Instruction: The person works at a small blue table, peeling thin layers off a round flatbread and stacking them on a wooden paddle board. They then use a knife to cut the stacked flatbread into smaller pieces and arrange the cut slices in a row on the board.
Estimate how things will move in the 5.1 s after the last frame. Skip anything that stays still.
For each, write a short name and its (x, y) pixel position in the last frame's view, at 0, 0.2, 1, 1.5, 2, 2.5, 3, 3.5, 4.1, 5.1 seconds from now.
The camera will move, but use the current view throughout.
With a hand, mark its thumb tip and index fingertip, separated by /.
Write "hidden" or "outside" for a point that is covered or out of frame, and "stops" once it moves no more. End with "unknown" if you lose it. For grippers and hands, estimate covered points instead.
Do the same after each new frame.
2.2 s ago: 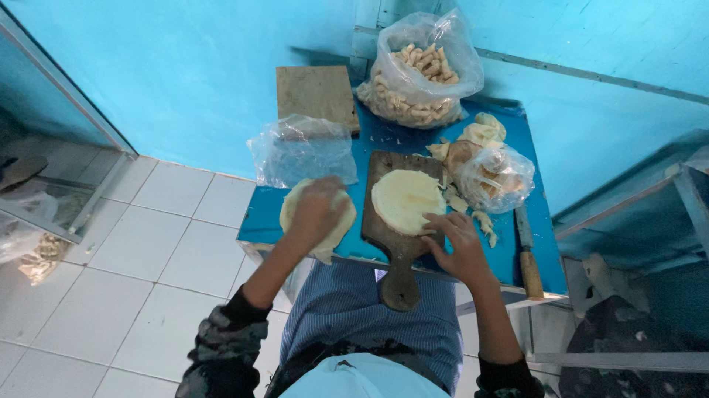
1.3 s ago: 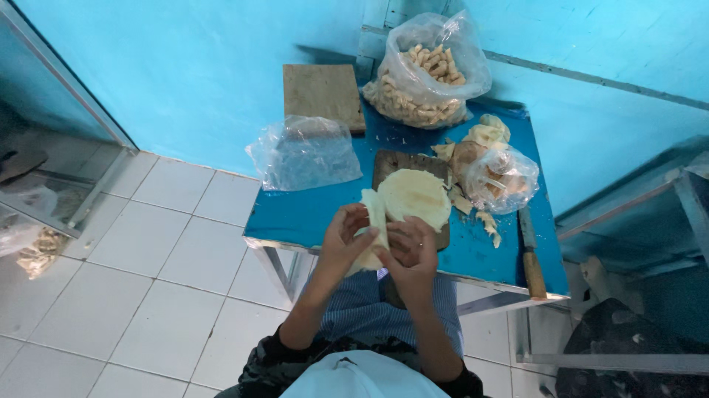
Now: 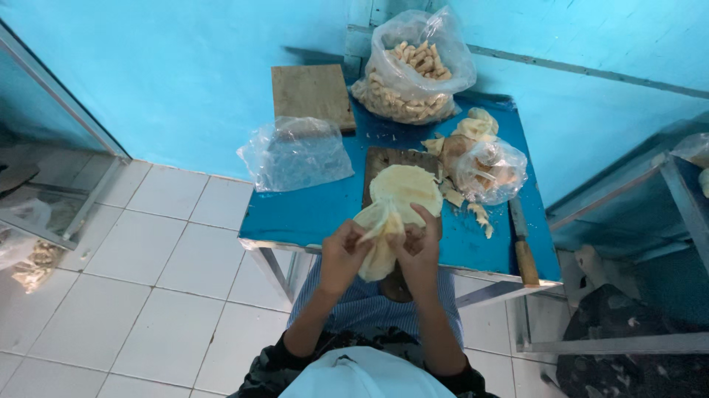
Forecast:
round layered flatbread: (380, 238) (365, 240) (332, 213) (324, 209) stops
thin flatbread layer: hidden hidden hidden hidden hidden (380, 253) (356, 228) (401, 265) (429, 242) (399, 280)
thin flatbread layer: hidden (397, 234) (444, 254) (411, 251) (391, 257) (406, 255) (438, 242) (413, 268) (465, 250) hidden
left hand: (374, 239)/(364, 237) (341, 223)/(331, 226) (315, 188)/(310, 184) (406, 267)/(400, 247) (389, 257)/(389, 248) (362, 231)/(362, 242) (316, 213)/(320, 221) (394, 255)/(406, 218) (386, 237)/(383, 216) (389, 275)/(402, 276)
right hand: (389, 235)/(411, 204) (411, 232)/(436, 208) (476, 234)/(493, 214) (420, 243)/(443, 219) (396, 257)/(426, 220) (435, 246)/(448, 226) (485, 244)/(496, 233) (434, 256)/(437, 195) (465, 228)/(478, 198) (412, 284)/(448, 229)

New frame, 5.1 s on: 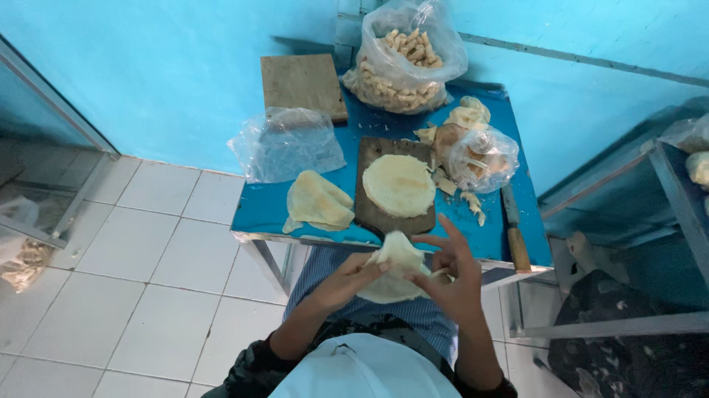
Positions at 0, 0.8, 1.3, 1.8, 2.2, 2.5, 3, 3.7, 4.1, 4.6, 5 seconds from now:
thin flatbread layer: (393, 269) (386, 281) (404, 195) (398, 180) stops
thin flatbread layer: hidden (428, 303) (478, 241) (459, 226) (444, 214) (495, 232) (407, 234) stops
left hand: (384, 265)/(397, 266) (388, 267)/(388, 271) (391, 176)/(376, 177) (367, 188)/(371, 185) (366, 202)/(378, 190) (406, 232)/(408, 207) (408, 249)/(406, 222) (385, 222)/(384, 208) (376, 222)/(404, 227) (370, 242)/(399, 236) (389, 253)/(406, 260)
right hand: (406, 273)/(441, 218) (414, 273)/(425, 222) (458, 192)/(452, 149) (426, 201)/(419, 174) (433, 207)/(435, 175) (506, 188)/(508, 147) (422, 234)/(440, 191) (434, 237)/(447, 204) (409, 255)/(413, 245) (388, 268)/(404, 250) (394, 263)/(415, 249)

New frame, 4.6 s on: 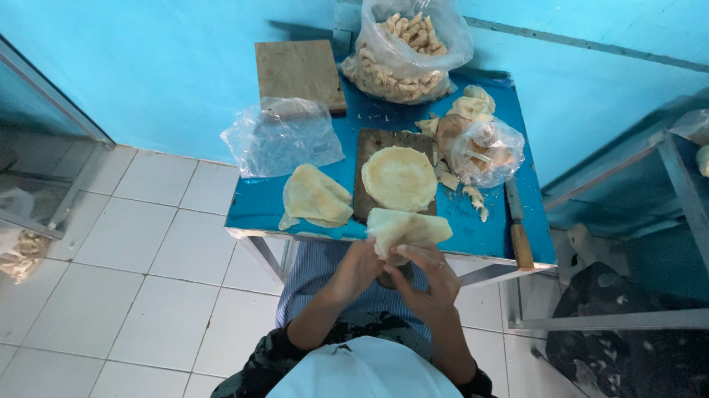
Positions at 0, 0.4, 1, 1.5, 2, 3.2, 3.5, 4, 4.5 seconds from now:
thin flatbread layer: (405, 231) (404, 229) (405, 233) (396, 240) (395, 251) (404, 259) (421, 246) (414, 248) (395, 252)
left hand: (370, 236)/(399, 230) (388, 248)/(405, 253) (397, 269)/(406, 260) (396, 266)/(400, 251) (398, 255)/(391, 261) (398, 266)/(402, 258) (409, 288)/(406, 278) (411, 273)/(398, 261) (395, 253)/(396, 249)
right hand: (388, 264)/(404, 246) (393, 259)/(415, 245) (405, 262)/(435, 237) (412, 255)/(434, 230) (404, 253)/(432, 224) (422, 254)/(442, 246) (430, 249)/(463, 241) (427, 246)/(460, 233) (399, 262)/(424, 230)

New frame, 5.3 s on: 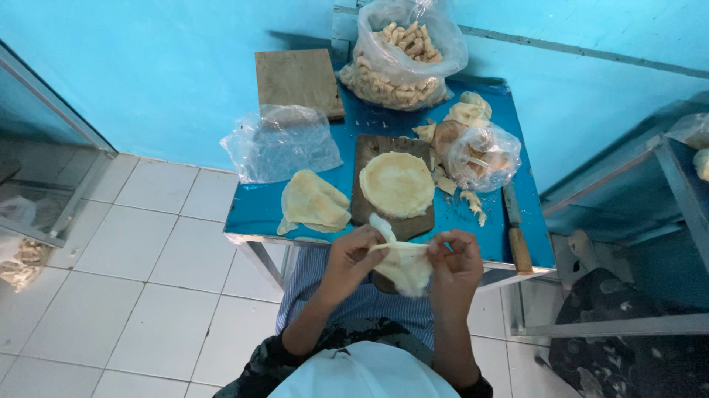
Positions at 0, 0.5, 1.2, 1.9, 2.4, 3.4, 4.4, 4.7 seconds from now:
thin flatbread layer: (402, 261) (390, 271) (396, 261) (394, 263) (396, 259) (399, 254) (428, 260) (418, 299)
thin flatbread layer: hidden hidden hidden hidden hidden (379, 260) (331, 230) (381, 274)
left hand: (386, 252)/(378, 255) (387, 262)/(392, 245) (378, 242)/(374, 244) (387, 249)/(386, 243) (381, 249)/(376, 239) (380, 252)/(374, 236) (330, 228)/(317, 213) (391, 303)/(397, 254)
right hand: (428, 246)/(443, 237) (409, 261)/(431, 228) (417, 250)/(432, 222) (405, 262)/(422, 222) (418, 251)/(434, 229) (424, 248)/(444, 226) (436, 256)/(458, 215) (415, 286)/(413, 230)

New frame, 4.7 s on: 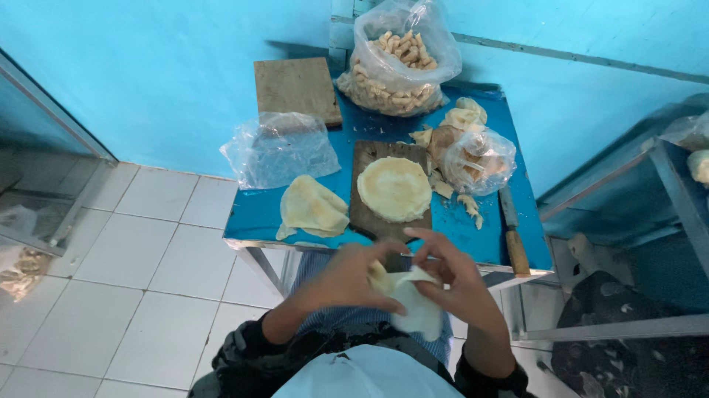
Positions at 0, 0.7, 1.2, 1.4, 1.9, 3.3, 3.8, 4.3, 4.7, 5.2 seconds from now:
thin flatbread layer: (418, 303) (398, 168) (394, 186) (393, 187) (394, 185) hidden hidden hidden hidden hidden
thin flatbread layer: (380, 279) hidden hidden hidden hidden (399, 199) (395, 188) stops
left hand: (391, 308)/(396, 258) (375, 177)/(374, 173) (361, 202)/(362, 197) (362, 198)/(362, 191) (376, 210)/(376, 196) (387, 179)/(387, 160) (379, 162)/(384, 144) (366, 171)/(371, 157) (386, 224)/(391, 213) (327, 240)/(326, 215)
right hand: (414, 290)/(411, 234) (421, 180)/(428, 167) (424, 216)/(406, 189) (422, 216)/(413, 185) (413, 200)/(414, 185) (426, 182)/(436, 150) (421, 168)/(436, 140) (394, 222)/(390, 190) (411, 198)/(412, 175) (409, 240)/(411, 213)

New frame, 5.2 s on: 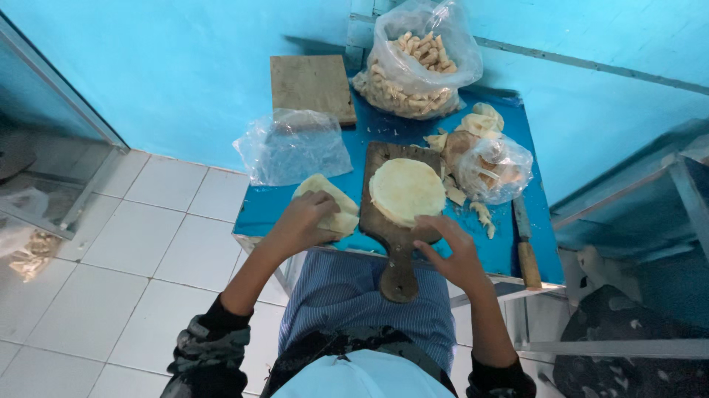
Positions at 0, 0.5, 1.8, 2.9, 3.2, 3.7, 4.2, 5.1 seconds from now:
round layered flatbread: (325, 207) (326, 206) (393, 257) (381, 268) (376, 262) (379, 264) (397, 287) (397, 283)
left hand: (334, 239)/(334, 215) (340, 250)/(338, 225) (382, 246)/(388, 244) (384, 259)/(378, 255) (367, 241)/(361, 244) (377, 269)/(370, 262) (403, 287)/(379, 281) (397, 288)/(390, 272)
right hand: (417, 244)/(421, 218) (403, 241)/(404, 228) (408, 256)/(442, 225) (385, 277)/(389, 265) (397, 285)/(394, 285) (412, 266)/(408, 240) (409, 282)/(425, 252) (407, 276)/(425, 246)

